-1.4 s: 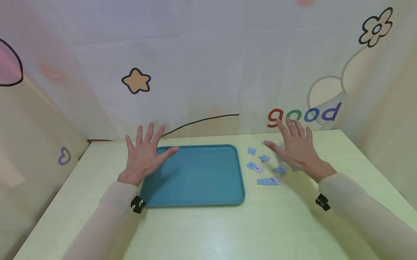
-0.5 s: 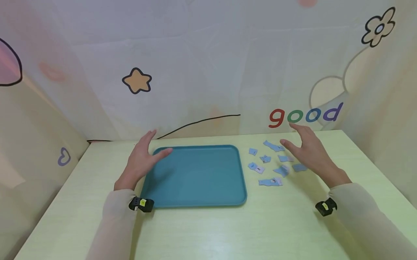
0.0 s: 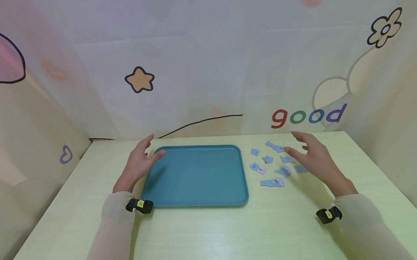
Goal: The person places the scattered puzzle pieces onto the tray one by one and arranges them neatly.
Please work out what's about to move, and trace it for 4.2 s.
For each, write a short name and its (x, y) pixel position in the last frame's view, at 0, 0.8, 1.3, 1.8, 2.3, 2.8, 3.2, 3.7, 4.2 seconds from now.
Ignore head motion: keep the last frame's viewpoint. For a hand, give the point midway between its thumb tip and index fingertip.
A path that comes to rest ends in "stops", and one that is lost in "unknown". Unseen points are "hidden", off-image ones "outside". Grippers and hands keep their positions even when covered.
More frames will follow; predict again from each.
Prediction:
left hand: (164, 142) (162, 150) (163, 154) stops
right hand: (285, 140) (280, 157) (279, 165) (276, 173) (275, 178) (275, 180) (275, 181) (275, 181) (274, 175)

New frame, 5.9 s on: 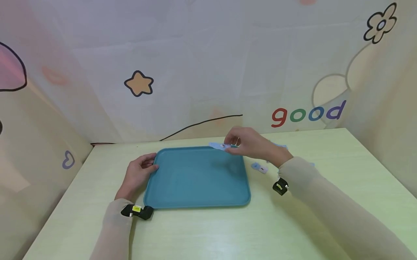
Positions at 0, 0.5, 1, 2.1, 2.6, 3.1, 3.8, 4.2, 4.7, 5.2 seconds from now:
long light blue puzzle piece with pink end: (220, 147) (206, 148) (197, 151) (178, 152) (173, 157) stops
right hand: (227, 147) (215, 148) (205, 150) (188, 152) (183, 155) (182, 156) (181, 155) (178, 154) (185, 150) (202, 150)

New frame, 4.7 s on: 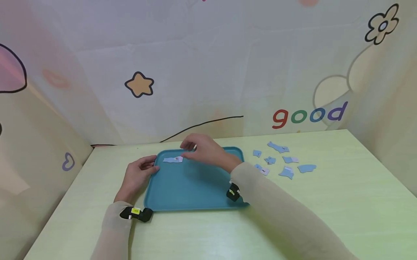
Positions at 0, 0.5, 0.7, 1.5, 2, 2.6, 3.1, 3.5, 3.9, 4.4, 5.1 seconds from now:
right hand: (186, 152) (202, 151) (210, 152) (236, 152) (245, 154) (252, 156) (256, 161) (259, 162) (261, 168) stops

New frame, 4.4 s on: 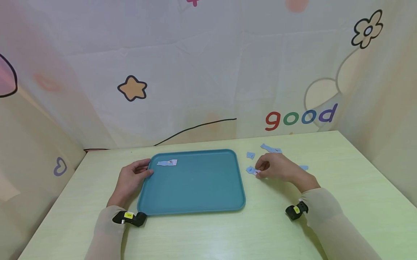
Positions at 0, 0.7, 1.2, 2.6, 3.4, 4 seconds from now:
medium blue and pink puzzle piece: (253, 170) (254, 172) (254, 171) (230, 159) (216, 158) (202, 154)
right hand: (255, 170) (256, 171) (256, 170) (235, 159) (222, 158) (208, 154)

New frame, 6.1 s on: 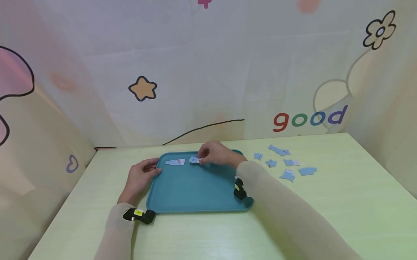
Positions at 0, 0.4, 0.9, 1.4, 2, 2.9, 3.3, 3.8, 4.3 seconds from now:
right hand: (202, 158) (202, 160) (201, 160) (201, 159) (213, 153) (247, 150) (256, 150) (263, 154) (268, 156)

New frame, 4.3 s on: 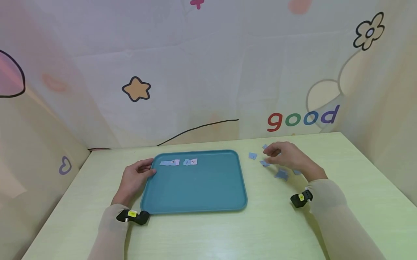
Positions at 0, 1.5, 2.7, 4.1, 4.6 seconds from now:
small jagged light blue puzzle piece: (265, 163) (265, 163) (264, 163) (240, 150) (224, 146)
right hand: (263, 156) (264, 161) (264, 161) (242, 150) (226, 145)

